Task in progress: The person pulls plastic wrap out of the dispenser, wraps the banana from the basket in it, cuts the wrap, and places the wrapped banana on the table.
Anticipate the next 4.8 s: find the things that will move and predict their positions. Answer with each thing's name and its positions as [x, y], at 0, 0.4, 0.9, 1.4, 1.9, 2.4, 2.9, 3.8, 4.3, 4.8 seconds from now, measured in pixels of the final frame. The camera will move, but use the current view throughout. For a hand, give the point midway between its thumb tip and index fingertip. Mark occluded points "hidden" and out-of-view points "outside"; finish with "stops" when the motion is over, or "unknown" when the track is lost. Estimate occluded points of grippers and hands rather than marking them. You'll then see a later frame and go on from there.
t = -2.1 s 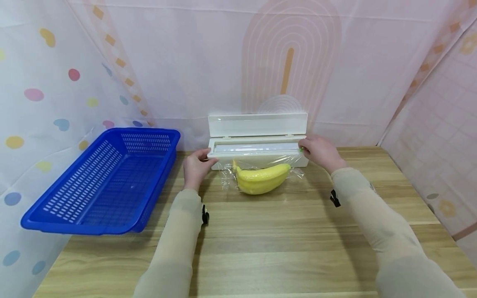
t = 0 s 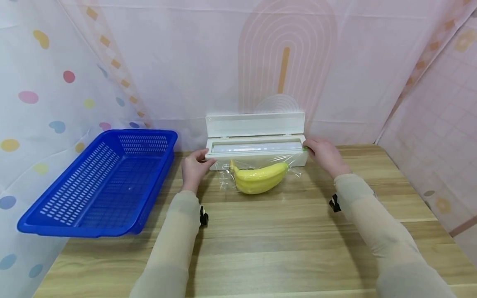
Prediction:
sheet of clear plastic wrap: [260, 170] [260, 170] [260, 170] [260, 170] [256, 179] [260, 187] stops
left hand: [202, 154] [201, 155] [204, 152] [231, 167] [233, 173] [235, 179] [227, 170] [215, 170] [212, 174] [216, 172]
right hand: [294, 149] [294, 150] [287, 148] [263, 160] [260, 165] [264, 172] [267, 170] [275, 165] [274, 171] [276, 170]

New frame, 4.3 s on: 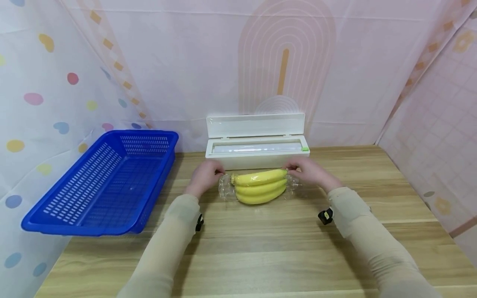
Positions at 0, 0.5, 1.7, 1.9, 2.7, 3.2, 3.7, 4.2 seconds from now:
left hand: [213, 174] [217, 173] [210, 179] [214, 171] [246, 181] [245, 189] stops
right hand: [274, 171] [276, 171] [277, 172] [277, 169] [258, 176] [259, 179] [261, 179] [261, 192]

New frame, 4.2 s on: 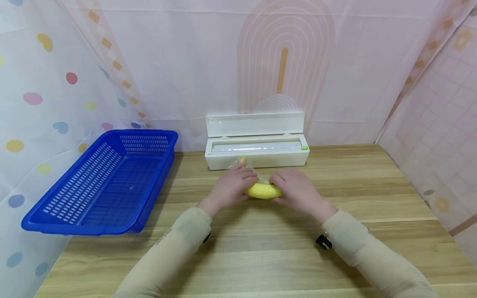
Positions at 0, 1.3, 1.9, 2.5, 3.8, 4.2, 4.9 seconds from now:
bunch of yellow bananas: [262, 190] [248, 202] [247, 201] [247, 201] [250, 205] [251, 205] [255, 199]
sheet of clear plastic wrap: [262, 189] [251, 207] [249, 207] [249, 207] [252, 207] [253, 208] [255, 203]
left hand: [244, 186] [225, 193] [214, 171] [218, 173] [232, 177] [234, 178] [237, 176]
right hand: [261, 191] [262, 184] [258, 175] [248, 168] [245, 176] [249, 176] [256, 173]

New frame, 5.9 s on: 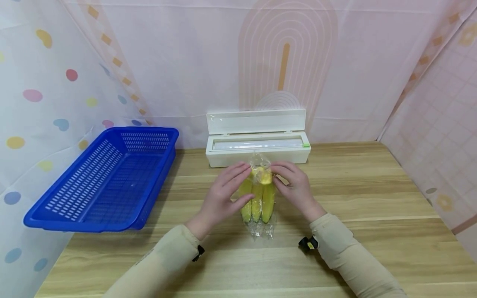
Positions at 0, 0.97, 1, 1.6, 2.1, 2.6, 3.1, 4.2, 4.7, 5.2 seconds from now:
bunch of yellow bananas: [257, 196] [259, 200] [259, 200] [260, 200] [260, 200] [260, 200] [260, 202] [261, 209] [262, 209] [260, 202]
sheet of clear plastic wrap: [258, 199] [260, 201] [260, 201] [260, 202] [261, 202] [261, 203] [261, 204] [262, 212] [262, 212] [260, 206]
left hand: [241, 183] [251, 180] [251, 180] [251, 182] [252, 182] [251, 180] stops
right hand: [259, 173] [257, 176] [257, 176] [256, 162] [254, 170] [252, 167] [252, 171] [247, 179] [255, 172] [252, 173]

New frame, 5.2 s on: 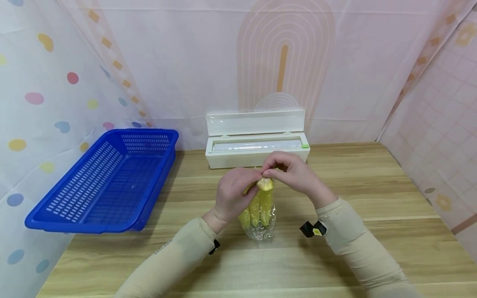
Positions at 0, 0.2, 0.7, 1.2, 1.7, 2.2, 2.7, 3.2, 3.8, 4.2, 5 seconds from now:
bunch of yellow bananas: [259, 203] [258, 203] [258, 203] [260, 193] [260, 185] [260, 184] [263, 190] [264, 180] [267, 181] [266, 180] [259, 169]
sheet of clear plastic wrap: [259, 206] [258, 206] [258, 206] [260, 198] [260, 189] [260, 189] [263, 194] [264, 183] [268, 185] [268, 184] [261, 173]
left hand: [251, 178] [250, 179] [252, 173] [251, 177] [255, 185] [252, 185] [248, 182] [249, 181] [250, 175] [246, 176] [224, 166]

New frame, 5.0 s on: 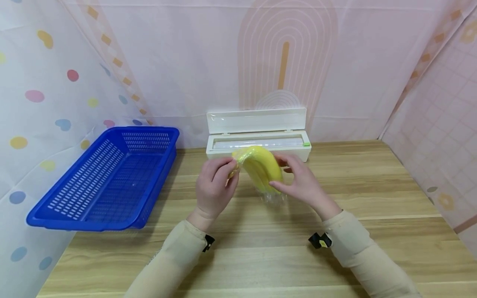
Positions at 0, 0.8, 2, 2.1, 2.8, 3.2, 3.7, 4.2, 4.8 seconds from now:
bunch of yellow bananas: [260, 167] [260, 166] [263, 178] [265, 179] [262, 179] [264, 178] [266, 177] [263, 180] [264, 183]
sheet of clear plastic wrap: [262, 171] [261, 169] [263, 180] [265, 181] [262, 180] [264, 178] [266, 177] [265, 181] [264, 183]
left hand: [225, 164] [221, 165] [231, 186] [231, 187] [234, 177] [249, 175] [253, 173] [249, 173] [245, 171]

